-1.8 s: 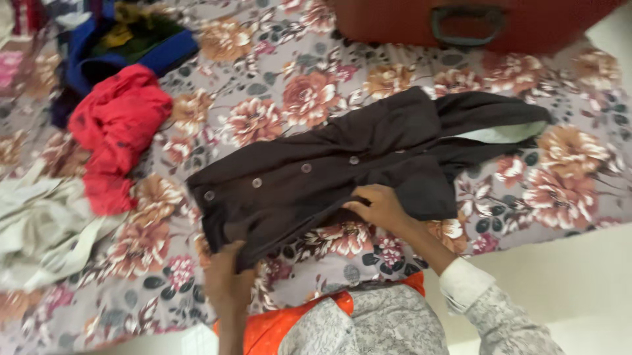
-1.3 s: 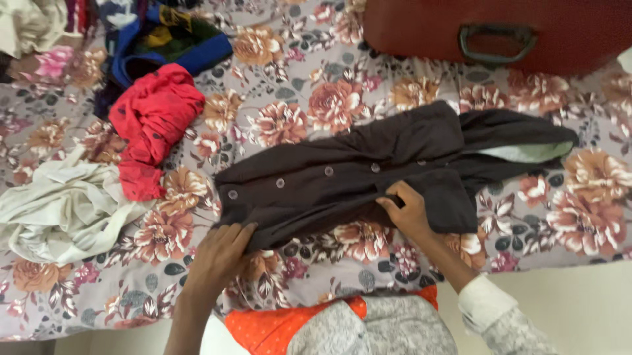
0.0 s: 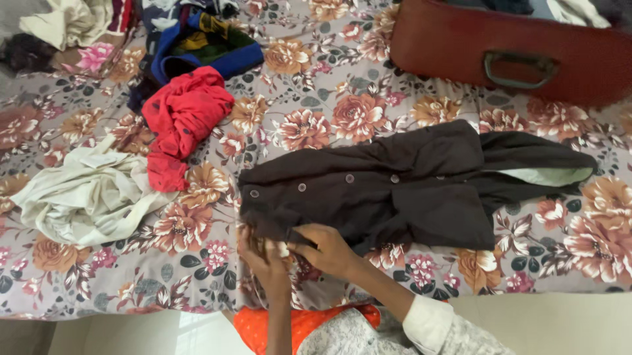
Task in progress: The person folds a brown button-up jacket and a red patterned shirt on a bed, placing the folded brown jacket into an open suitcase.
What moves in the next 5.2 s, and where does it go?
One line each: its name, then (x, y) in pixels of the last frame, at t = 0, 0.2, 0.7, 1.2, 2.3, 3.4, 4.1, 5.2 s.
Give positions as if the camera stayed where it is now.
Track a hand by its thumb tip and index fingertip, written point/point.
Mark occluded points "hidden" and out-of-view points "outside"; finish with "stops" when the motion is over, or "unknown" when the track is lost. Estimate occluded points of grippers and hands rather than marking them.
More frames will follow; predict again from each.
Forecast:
dark brown button-up jacket: (393, 185) (400, 185) (397, 176) (394, 171) (397, 169) (387, 172) (395, 169) (392, 173)
left hand: (269, 242)/(243, 228) (283, 250)/(241, 231) (264, 226)/(267, 212) (262, 196)/(252, 199) (277, 179)/(271, 160) (269, 159)/(263, 145) (280, 217)/(278, 195) (289, 205)/(284, 206)
right hand: (295, 248)/(291, 233) (300, 259)/(292, 241) (361, 245)/(362, 217) (373, 177)/(380, 180) (371, 179)/(370, 163) (392, 157)/(392, 148) (346, 203)/(338, 181) (336, 187)/(340, 171)

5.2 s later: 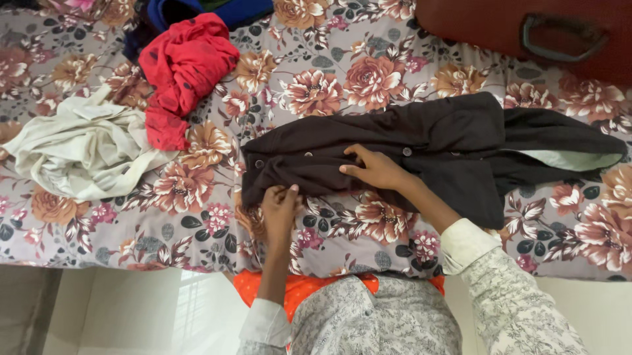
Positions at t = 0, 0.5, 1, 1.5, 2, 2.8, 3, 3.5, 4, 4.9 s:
dark brown button-up jacket: (405, 158) (407, 157) (409, 159) (412, 160) (414, 160) (409, 162) (410, 158) (405, 158) (392, 156) (393, 153)
left hand: (293, 186)/(289, 187) (263, 202)/(259, 193) (231, 197)/(239, 194) (269, 194)/(265, 177) (249, 186)/(248, 169) (316, 189)/(308, 160) (326, 183)/(322, 161) (345, 181)/(340, 163) (405, 172)/(398, 147) (470, 123)/(466, 114)
right hand: (344, 169)/(348, 153) (356, 148)/(358, 146) (350, 165)/(354, 159) (346, 173)/(348, 160) (344, 169)/(347, 160) (485, 181)/(493, 164) (588, 180)/(595, 179) (608, 141)/(603, 142) (509, 157)/(509, 133) (483, 175)/(498, 160)

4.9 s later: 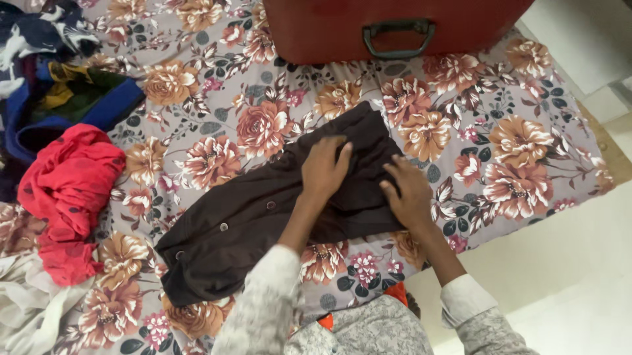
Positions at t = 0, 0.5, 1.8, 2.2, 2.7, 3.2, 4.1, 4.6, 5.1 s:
dark brown button-up jacket: (296, 197) (306, 186) (295, 204) (286, 212) (273, 215) (255, 229) (248, 240) (261, 234) (249, 234)
left hand: (348, 147)/(343, 139) (367, 107)/(359, 106) (357, 193)/(343, 164) (357, 145)/(337, 128) (287, 168)/(264, 137) (217, 226)/(212, 211) (204, 221)/(195, 210) (245, 165)/(243, 164) (239, 188)/(226, 173)
right hand: (383, 184)/(389, 166) (407, 175)/(410, 166) (389, 170)/(388, 162) (360, 179)/(360, 158) (279, 223)/(280, 180) (254, 288)/(245, 249) (298, 262)/(299, 227) (295, 269)/(296, 232) (304, 274)/(302, 235)

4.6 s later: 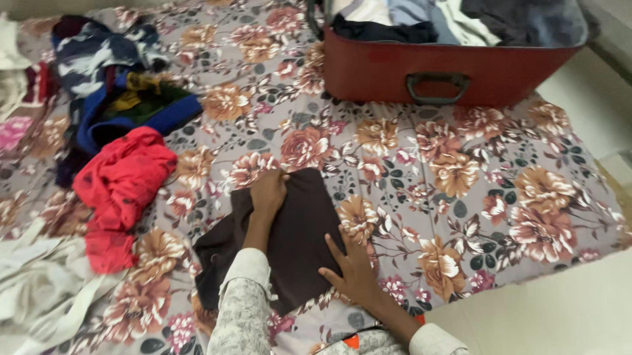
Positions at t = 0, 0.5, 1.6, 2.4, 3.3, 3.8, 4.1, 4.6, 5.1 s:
dark brown button-up jacket: (291, 235) (283, 231) (283, 238) (282, 235) (314, 222) (319, 219) (315, 224) (320, 218) (330, 209)
left hand: (285, 172)/(283, 171) (282, 188)/(273, 173) (236, 271)/(219, 257) (345, 236)/(306, 201) (226, 269)/(202, 262) (241, 251)/(215, 239) (237, 255)/(205, 248) (259, 232)/(238, 213) (302, 232)/(291, 214)
right hand: (320, 272)/(327, 235) (326, 279)/(330, 241) (279, 295)/(265, 276) (301, 267)/(328, 234) (360, 224)/(378, 210) (362, 226)/(379, 214) (359, 228)/(373, 214) (357, 225)/(371, 222) (367, 225)/(385, 212)

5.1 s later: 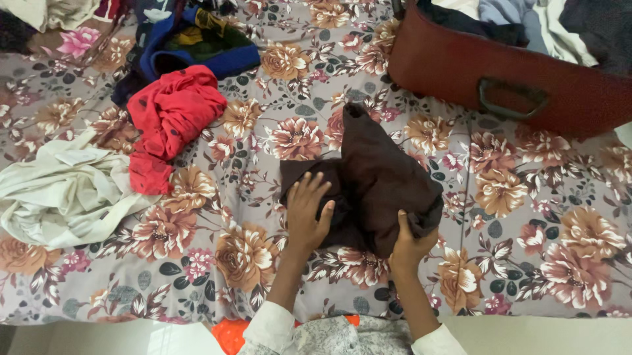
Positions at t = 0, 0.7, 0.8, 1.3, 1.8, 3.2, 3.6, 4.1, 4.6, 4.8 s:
dark brown button-up jacket: (367, 187) (338, 182) (320, 192) (321, 202) (321, 193) (344, 285) (410, 244) outside (570, 190) (565, 189)
left hand: (335, 203)/(329, 183) (276, 200)/(283, 184) (255, 202)/(276, 191) (277, 219)/(277, 209) (321, 217)/(303, 187) (312, 308)/(329, 306) (376, 241)/(387, 248) (588, 210)/(552, 179) (522, 230)/(506, 206) (518, 246)/(511, 224)
right hand: (400, 212)/(422, 204) (324, 230)/(330, 202) (296, 257)/(289, 220) (362, 213)/(378, 195) (348, 217)/(346, 211) (392, 301)/(382, 307) (453, 262)/(440, 264) outside (573, 240)/(611, 226) (574, 240)/(611, 227)

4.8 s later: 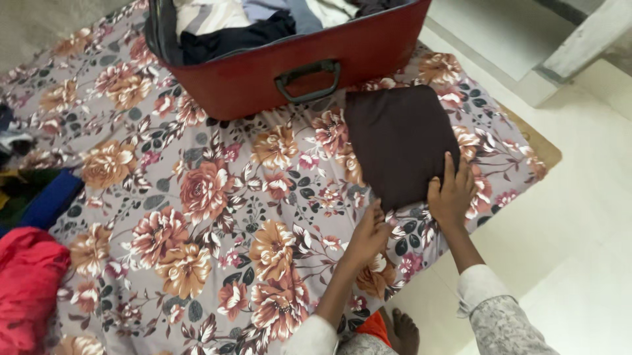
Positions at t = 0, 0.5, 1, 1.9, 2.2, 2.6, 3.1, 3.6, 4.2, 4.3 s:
dark brown button-up jacket: (403, 144) (398, 149) (375, 174) stops
red patterned shirt: (27, 284) (27, 284) (27, 284) (91, 303) (207, 320) (219, 320) (212, 306) (192, 319) (212, 300) (202, 293)
left hand: (393, 221)/(382, 201) (222, 310)/(243, 292) (105, 351)/(110, 350) (150, 305)/(151, 303) outside outside outside (217, 339)/(199, 329) outside outside
right hand: (434, 180)/(449, 155) (424, 182)/(439, 162) (231, 268)/(231, 236) (207, 289)/(205, 254) (236, 278)/(233, 265) (250, 280)/(235, 276) (280, 216)/(262, 219) (239, 325)/(235, 299) (256, 240)/(265, 234) (281, 206)/(294, 205)

